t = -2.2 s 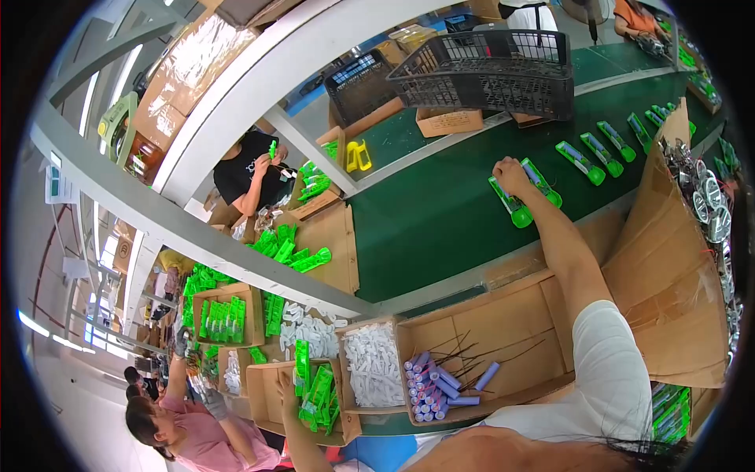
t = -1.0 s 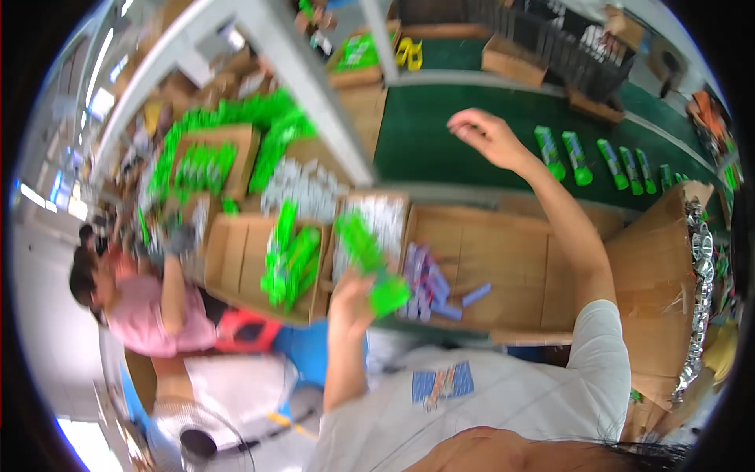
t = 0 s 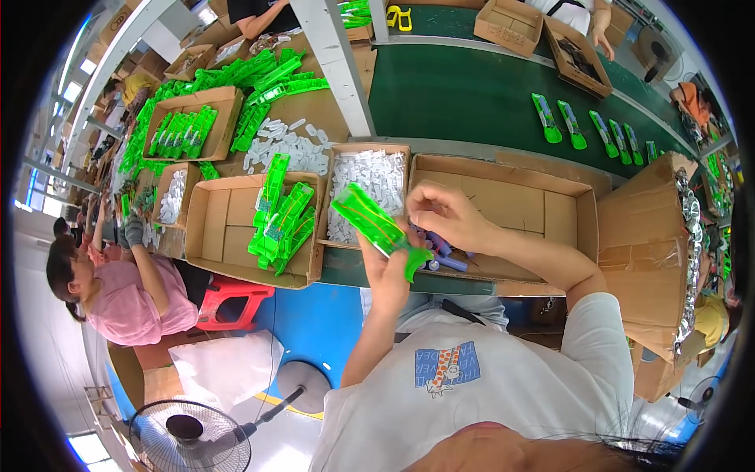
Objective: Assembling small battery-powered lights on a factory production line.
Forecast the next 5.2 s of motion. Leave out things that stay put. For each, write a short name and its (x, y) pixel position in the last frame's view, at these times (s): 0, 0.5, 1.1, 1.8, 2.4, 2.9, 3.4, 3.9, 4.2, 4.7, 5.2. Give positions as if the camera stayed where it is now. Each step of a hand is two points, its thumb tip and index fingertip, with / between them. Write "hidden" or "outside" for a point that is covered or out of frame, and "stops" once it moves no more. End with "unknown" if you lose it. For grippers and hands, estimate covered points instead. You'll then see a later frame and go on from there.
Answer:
green flashlight housing: (377, 228) (378, 233) (402, 247) (333, 251) (360, 259) (362, 257) (477, 105) (514, 113) stops
green flashlight housing: hidden hidden hidden hidden hidden hidden hidden (336, 205) (372, 214) (378, 213) (385, 220)
purple battery with wires: hidden hidden (419, 207) (322, 240) (351, 246) (357, 243) (484, 86) (514, 105) stops
left hand: (406, 251)/(377, 209) (396, 253)/(385, 234) (411, 253)/(405, 230) (353, 258)/(343, 236) (369, 260)/(368, 242) (373, 253)/(374, 241) (281, 191)/(262, 178) (351, 214)/(337, 190) (397, 239)/(376, 210) (384, 228)/(388, 213) (389, 237)/(394, 219)
right hand: (413, 219)/(415, 219) (427, 195)/(425, 189) (427, 222)/(415, 204) (365, 225)/(340, 212) (357, 210)/(353, 209) (357, 217)/(379, 209) (490, 67)/(484, 66) (401, 219)/(381, 212) (386, 221)/(387, 218) (392, 222)/(397, 225) (400, 225)/(399, 223)

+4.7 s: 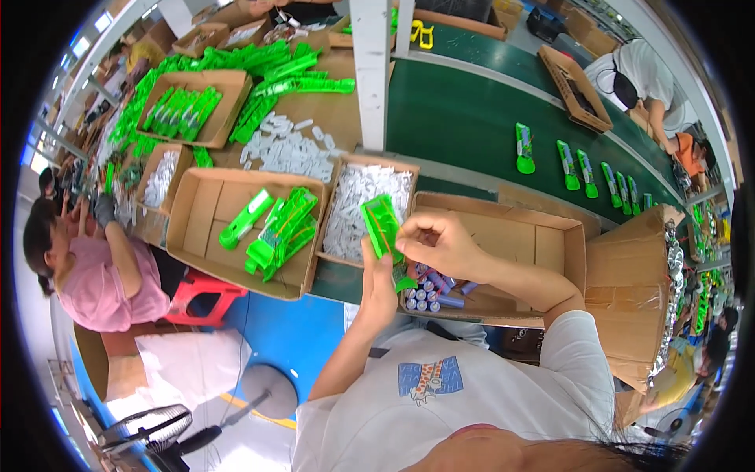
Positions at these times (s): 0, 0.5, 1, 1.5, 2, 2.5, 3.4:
green flashlight housing: (385, 236) (391, 243) (388, 266) (400, 267) (336, 275) (364, 274) (382, 272)
purple battery with wires: hidden hidden (425, 239) (406, 258) (328, 264) (361, 261) (380, 256)
left hand: (390, 252)/(394, 236) (395, 262)/(399, 244) (401, 278)/(394, 265) (419, 285)/(404, 257) (359, 277)/(342, 263) (377, 280)/(370, 259) (392, 269)/(391, 262)
right hand: (400, 247)/(404, 251) (407, 252)/(406, 249) (427, 240)/(424, 228) (400, 263)/(412, 245) (363, 227)/(369, 222) (369, 232)/(363, 228) (372, 228)/(368, 218)

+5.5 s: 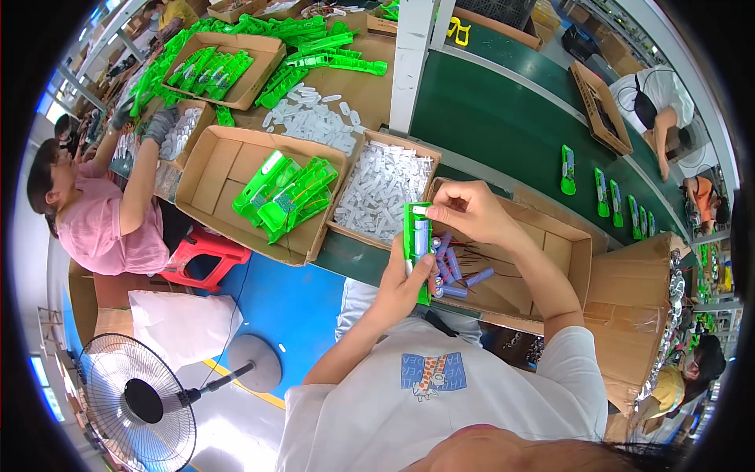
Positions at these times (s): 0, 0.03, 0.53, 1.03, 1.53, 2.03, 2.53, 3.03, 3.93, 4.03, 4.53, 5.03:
green flashlight housing: (418, 249) (418, 248) (523, 135) (556, 167) stops
green flashlight housing: hidden hidden hidden (369, 208) (383, 229) (378, 245) (391, 253) (413, 254) (375, 257) (381, 258) (363, 243) (370, 246)
purple battery with wires: (421, 237) (421, 237) (533, 119) (555, 160) stops
purple battery with wires: hidden hidden hidden hidden hidden hidden hidden (418, 251) (369, 241) (377, 241) (353, 231) (371, 231)
left hand: (429, 255)/(422, 237) (430, 255)/(423, 237) (344, 209)/(347, 183) (390, 229)/(387, 205) (394, 251)/(385, 214) (396, 262)/(391, 239) (406, 272)/(403, 239) (425, 271)/(419, 231) (366, 263)/(363, 245) (373, 263)/(371, 245) (361, 244)/(343, 225) (375, 245)/(364, 222)
right hand: (427, 214)/(440, 216) (427, 215)/(439, 216) (544, 114)/(539, 108) (425, 240)/(415, 230) (404, 260)/(410, 258) (450, 258)/(435, 235) (485, 272)/(479, 263) (436, 259)/(417, 237) (377, 202)/(367, 196) (381, 203)/(371, 197) (373, 229)/(369, 220) (369, 205)/(385, 208)

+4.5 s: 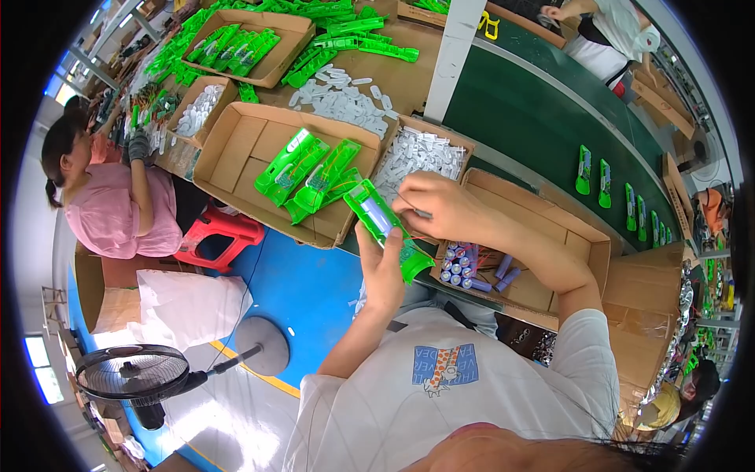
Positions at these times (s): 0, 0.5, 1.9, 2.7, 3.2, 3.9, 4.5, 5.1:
green flashlight housing: (387, 229) (396, 233) (599, 167) stops
green flashlight housing: hidden hidden (435, 196) (431, 215) (448, 255) (455, 255) (427, 237) (382, 246)
purple battery with wires: (377, 216) (396, 217) (583, 157) stops
purple battery with wires: hidden hidden hidden hidden hidden hidden (422, 219) (377, 231)
left hand: (395, 229)/(376, 208) (410, 231)/(398, 207) (415, 215)/(403, 189) (419, 237)/(413, 210) (440, 264)/(439, 234) (440, 260)/(441, 233) (430, 250)/(423, 222) (389, 254)/(384, 227)
right hand: (409, 215)/(405, 205) (407, 190)/(421, 194) (442, 234)/(432, 228) (461, 234)/(466, 223) (458, 224)/(457, 218) (468, 228)/(460, 218) (436, 252)/(426, 232) (396, 196)/(396, 188)

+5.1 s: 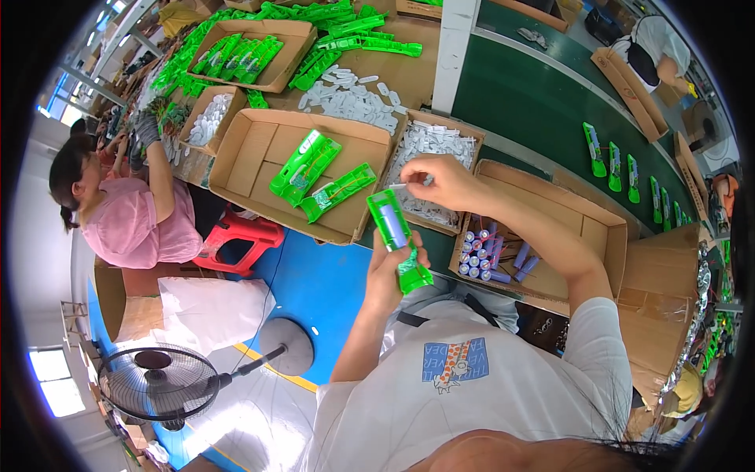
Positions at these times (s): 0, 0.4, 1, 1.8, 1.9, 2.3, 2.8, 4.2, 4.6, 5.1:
green flashlight housing: (398, 240) (425, 224) (579, 143) (610, 150) stops
green flashlight housing: (339, 192) (339, 192) (337, 165) (426, 215) (426, 215) (416, 215) (436, 218) (394, 236) (402, 240) (420, 241)
purple battery with wires: (394, 225) (422, 213) (506, 181) (612, 144) stops
purple battery with wires: hidden hidden hidden hidden hidden hidden (494, 209) (388, 220) (396, 225) (416, 219)
left hand: (407, 248)/(402, 222) (428, 234)/(424, 221) (343, 187)/(336, 161) (445, 240)/(430, 204) (448, 240)/(433, 206) (436, 231)/(417, 197) (438, 232)/(425, 199) (401, 244)/(394, 222) (408, 247)/(402, 229) (417, 232)/(420, 229)
right hand: (412, 190)/(412, 182) (422, 186)/(422, 173) (579, 108)/(578, 99) (448, 232)/(451, 224) (449, 227)/(453, 222) (463, 231)/(463, 232) (455, 244)/(462, 243) (413, 190)/(410, 185) (411, 186)/(410, 181) (403, 190)/(390, 186)

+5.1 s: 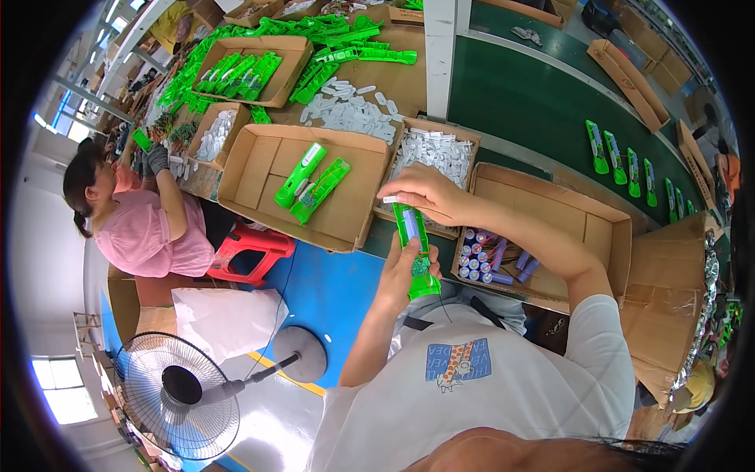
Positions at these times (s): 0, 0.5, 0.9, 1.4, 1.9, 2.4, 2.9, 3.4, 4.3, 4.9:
green flashlight housing: (415, 248) (412, 247) (428, 236) (564, 138) (586, 139) stops
green flashlight housing: (320, 190) (320, 190) (320, 190) (313, 183) (442, 204) (427, 219) (428, 218) (423, 220) (438, 247) (454, 231)
purple battery with wires: (410, 227) (407, 230) (428, 223) (567, 132) (587, 133) stops
purple battery with wires: hidden hidden hidden hidden hidden hidden hidden hidden (480, 230) (460, 229)
small white plastic piece: (390, 199) (399, 201) (419, 195) hidden hidden hidden hidden hidden hidden hidden
left hand: (414, 239)/(418, 236) (412, 239)/(417, 236) (438, 246)/(436, 222) (321, 202)/(307, 180) (463, 239)/(446, 199) (455, 243)/(432, 209) (456, 244)/(434, 209) (455, 243)/(426, 206) (446, 256)/(443, 235) (471, 260)/(452, 219)
right hand: (397, 199)/(384, 195) (409, 199)/(414, 193) (433, 196)/(428, 189) (574, 112)/(575, 106) (464, 234)/(465, 225) (455, 238)/(456, 230) (462, 234)/(462, 226) (465, 240)/(466, 235) (487, 238)/(475, 223) (457, 246)/(475, 229)

